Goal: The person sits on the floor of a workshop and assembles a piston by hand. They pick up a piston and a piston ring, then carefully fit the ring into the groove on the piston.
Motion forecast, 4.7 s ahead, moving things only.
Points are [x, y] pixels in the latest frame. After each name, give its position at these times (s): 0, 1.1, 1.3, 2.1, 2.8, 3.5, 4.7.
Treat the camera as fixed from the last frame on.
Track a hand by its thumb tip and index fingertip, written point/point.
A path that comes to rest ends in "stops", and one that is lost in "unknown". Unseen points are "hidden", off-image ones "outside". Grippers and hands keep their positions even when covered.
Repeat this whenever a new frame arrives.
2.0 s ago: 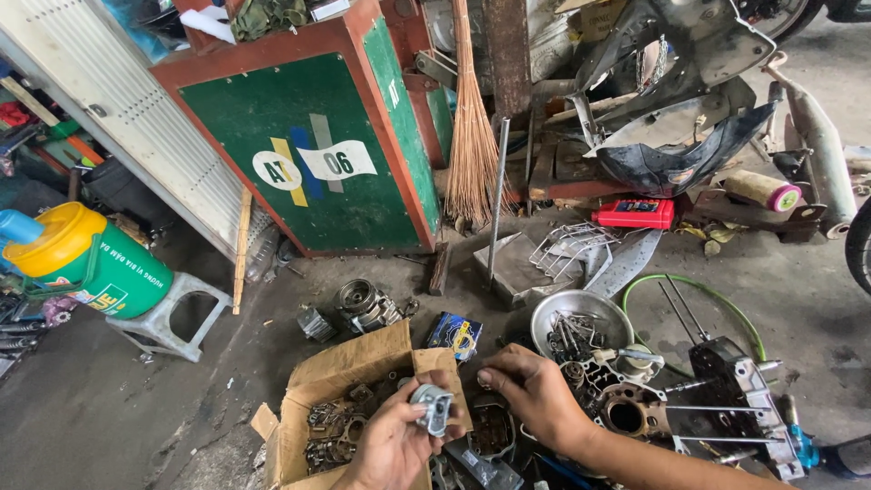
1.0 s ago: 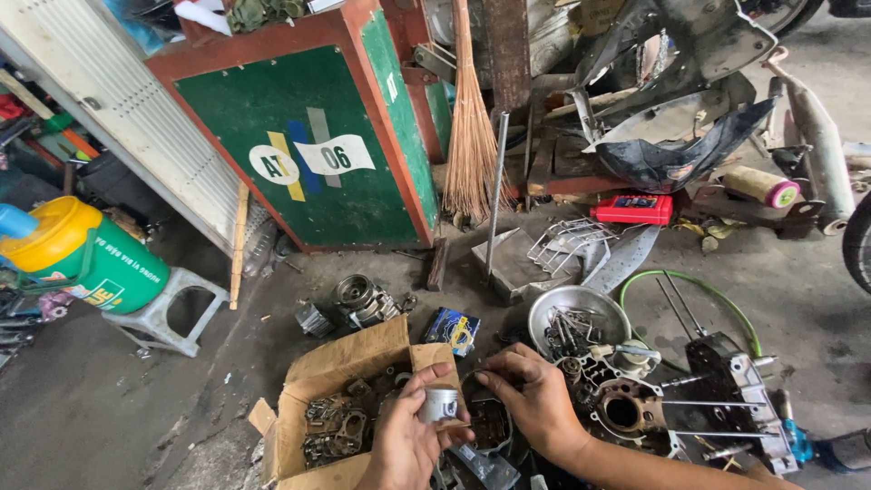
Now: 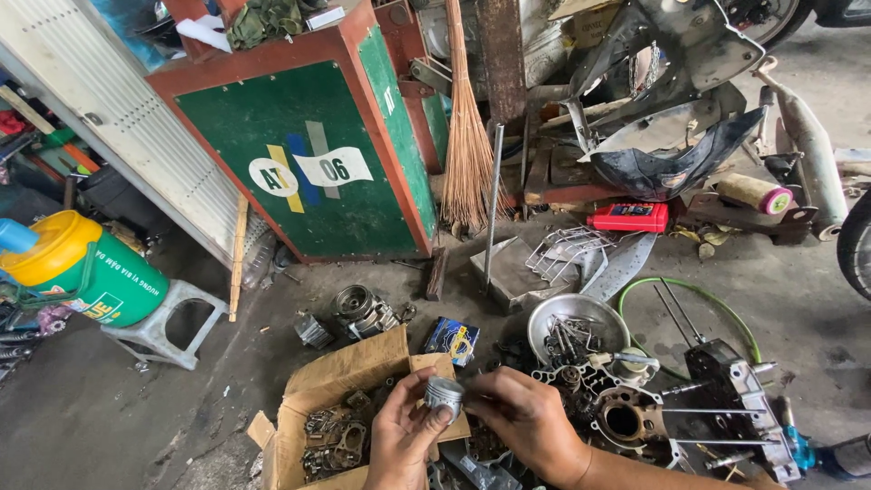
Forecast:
silver piston: [444, 397] [447, 405] [448, 404] [447, 404] [457, 399] [451, 396] [425, 430]
left hand: [445, 405]/[429, 371] [448, 414]/[441, 384] [450, 415]/[440, 380] [431, 400]/[443, 370] [466, 428]/[444, 376] [455, 416]/[443, 387] [452, 413]/[445, 410]
right hand: [472, 410]/[471, 392] [479, 420]/[477, 410] [479, 423]/[472, 412] [477, 414]/[476, 396] [468, 406]/[456, 395] [470, 409]/[459, 402] [482, 392]/[475, 395]

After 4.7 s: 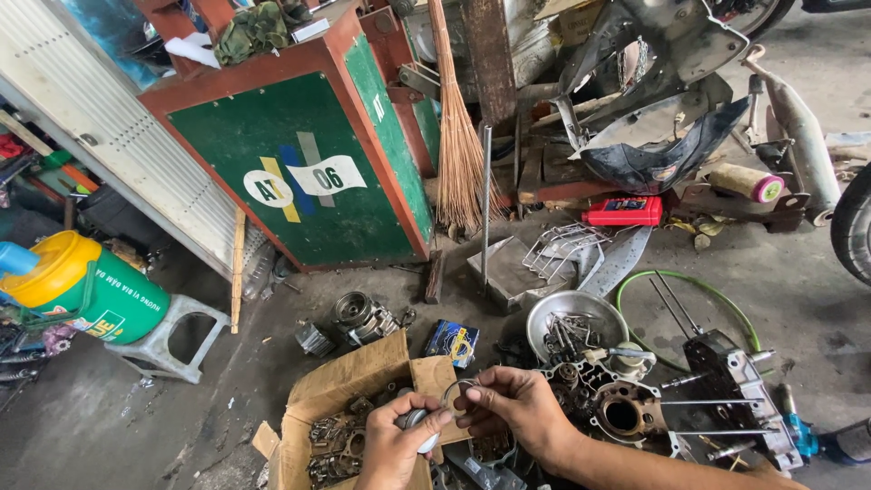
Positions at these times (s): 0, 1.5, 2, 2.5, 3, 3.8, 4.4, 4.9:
silver piston: [421, 430] [420, 426] [434, 399] [427, 393] [419, 417] [433, 393] stops
thin metal piston rings: [461, 399] [470, 388] [471, 373] [483, 409] [487, 391] [473, 410] [466, 408] [463, 411]
left hand: [446, 413]/[440, 410] [430, 395]/[434, 395] [416, 396]/[434, 373] [409, 393]/[423, 366] [390, 406]/[432, 373] [419, 395]/[425, 373] stops
right hand: [475, 390]/[468, 394] [470, 394]/[468, 390] [484, 374]/[488, 373] [476, 405]/[485, 397] [483, 392]/[492, 382] [473, 415]/[477, 403] [468, 426]/[467, 415] [468, 422]/[466, 413]

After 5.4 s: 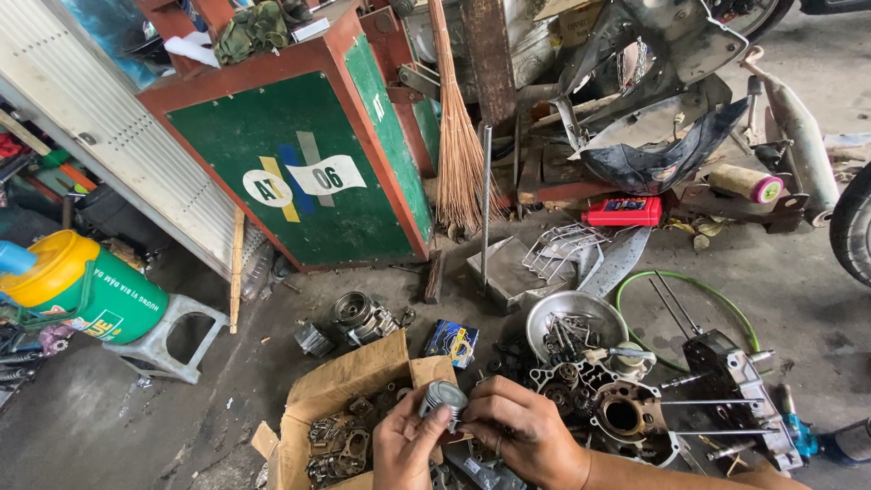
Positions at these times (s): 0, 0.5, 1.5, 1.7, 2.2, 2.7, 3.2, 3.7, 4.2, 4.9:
silver piston: [444, 404] [435, 404] [453, 405] [453, 405] [462, 398] [465, 400] [468, 402] [466, 403] [461, 412] [428, 411]
thin metal piston rings: [470, 416] [469, 412] [508, 432] [514, 434] [504, 431] [502, 430] [504, 432] [504, 434] [507, 437] [481, 405]
left hand: [445, 410]/[441, 386] [424, 401]/[439, 385] [465, 422]/[437, 399] [463, 424]/[440, 402] [443, 412]/[438, 405] [445, 419]/[438, 408] [448, 426]/[444, 414] [447, 421]/[442, 409] [446, 424]/[445, 385] [420, 400]/[435, 380]
right hand: [472, 434]/[473, 419] [470, 422]/[463, 401] [464, 408]/[450, 403] [464, 408]/[450, 403] [461, 418]/[464, 391] [462, 416]/[469, 398] [462, 422]/[470, 398] [463, 423]/[467, 402] [463, 435]/[462, 406] [469, 402]/[474, 392]

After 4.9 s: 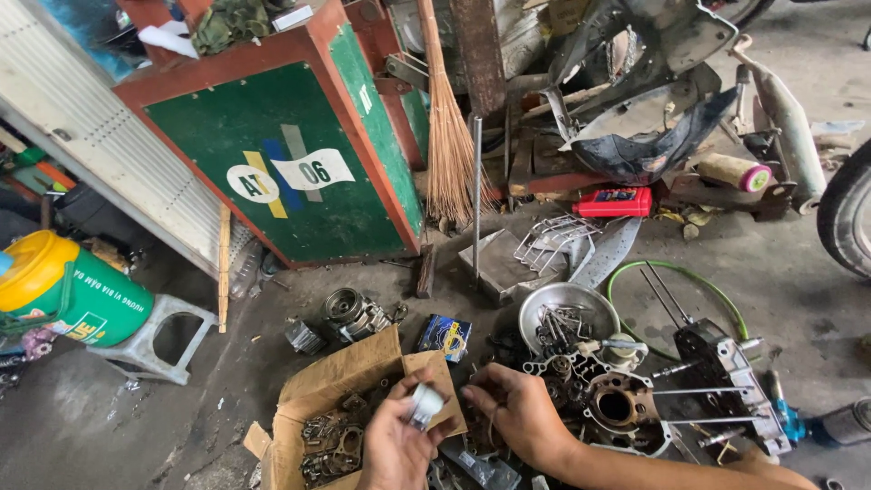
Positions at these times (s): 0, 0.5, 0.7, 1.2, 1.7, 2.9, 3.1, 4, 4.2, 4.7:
silver piston: [423, 406] [433, 439] [421, 432] [403, 419] [425, 425] [420, 395] [430, 394] [440, 394] stops
thin metal piston rings: [476, 397] [471, 402] [456, 395] [429, 376] [491, 386] [486, 383] [478, 388] [463, 401] stops
left hand: [415, 394]/[430, 374] [466, 425]/[460, 428] [452, 413]/[443, 416] [415, 385]/[416, 393] [428, 391]/[436, 392] [406, 391]/[415, 367] [439, 407]/[420, 359] [456, 418]/[426, 365] stops
right hand: [464, 395]/[470, 385] [469, 401]/[469, 390] [467, 393]/[464, 389] [481, 368]/[473, 365] [470, 380]/[467, 382] [476, 378]/[484, 376] [476, 383]/[487, 374] [467, 418]/[468, 402] [468, 417]/[470, 403] [469, 419]/[463, 408]

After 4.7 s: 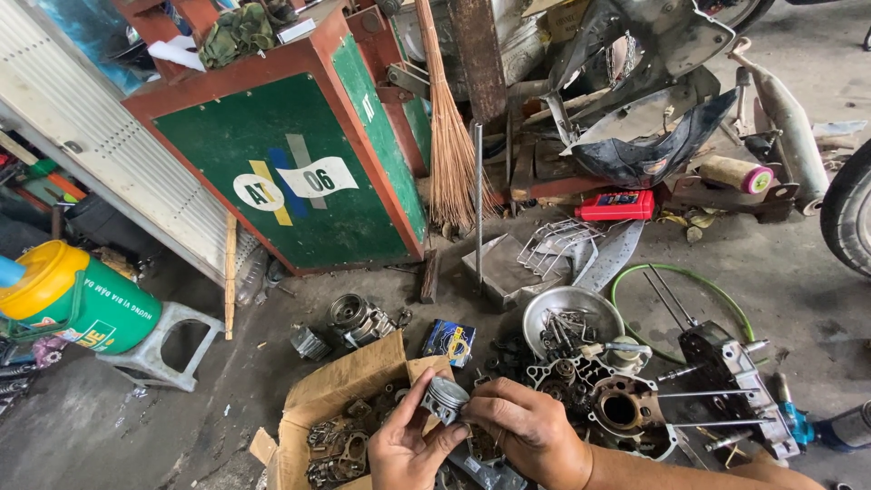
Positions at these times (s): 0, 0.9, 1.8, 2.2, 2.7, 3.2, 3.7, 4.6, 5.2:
silver piston: [444, 400] [446, 407] [451, 412] [448, 410] [439, 401] [432, 436] [440, 430] [441, 415] [438, 452]
thin metal piston rings: [464, 407] [459, 406] [501, 440] [500, 435] [493, 429] [487, 423] [482, 428] [483, 424] [480, 421]
left hand: [460, 425]/[433, 374] [438, 404]/[441, 382] [465, 436]/[442, 385] [464, 428]/[437, 411] [443, 407]/[422, 373] [415, 386]/[448, 403] [418, 397]/[455, 401] [418, 400]/[435, 383] [452, 421]/[459, 427]
right hand: [472, 422]/[466, 411] [471, 432]/[467, 416] [462, 440]/[448, 398] [464, 434]/[451, 398] [463, 431]/[448, 389] [471, 411]/[469, 417] [465, 424]/[455, 412] [473, 419]/[456, 406] [472, 407]/[467, 411]

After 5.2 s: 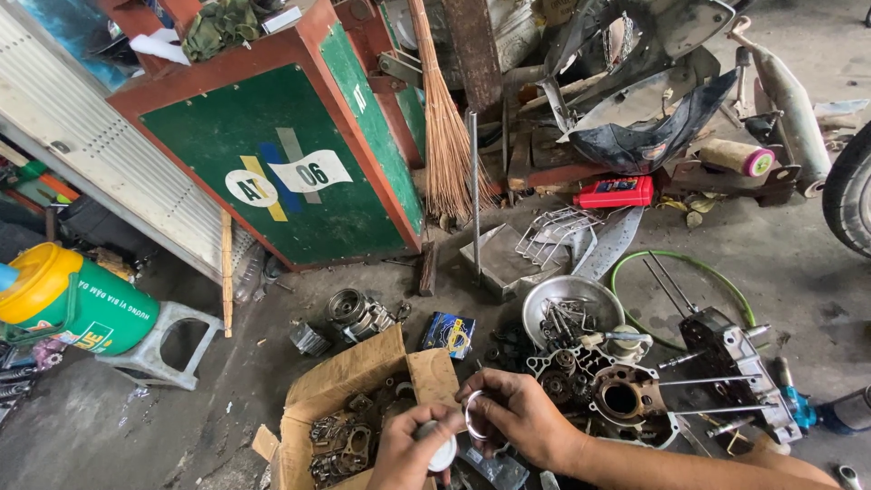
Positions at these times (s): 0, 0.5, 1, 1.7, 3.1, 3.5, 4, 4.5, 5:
silver piston: [435, 445] [418, 425] [404, 423] [417, 434] [442, 397] [439, 397] [440, 395] [440, 400] [439, 402]
thin metal piston rings: [478, 414] [481, 409] [494, 401] [467, 386] [446, 390] [441, 394] [442, 392] [442, 398] [440, 401]
left hand: [450, 414]/[457, 420] [445, 404]/[443, 415] [422, 391]/[424, 396] [446, 407]/[442, 415] [455, 426]/[445, 394] [457, 427]/[435, 398] [444, 422]/[433, 390] [447, 424]/[435, 401] [444, 425]/[431, 391]
right hand: [469, 401]/[464, 404] [469, 393]/[462, 390] [475, 393]/[468, 388] [479, 378]/[476, 382] [470, 422]/[460, 404] [468, 416]/[463, 393] [468, 414]/[463, 390] [465, 425]/[460, 391] [462, 427]/[444, 365]

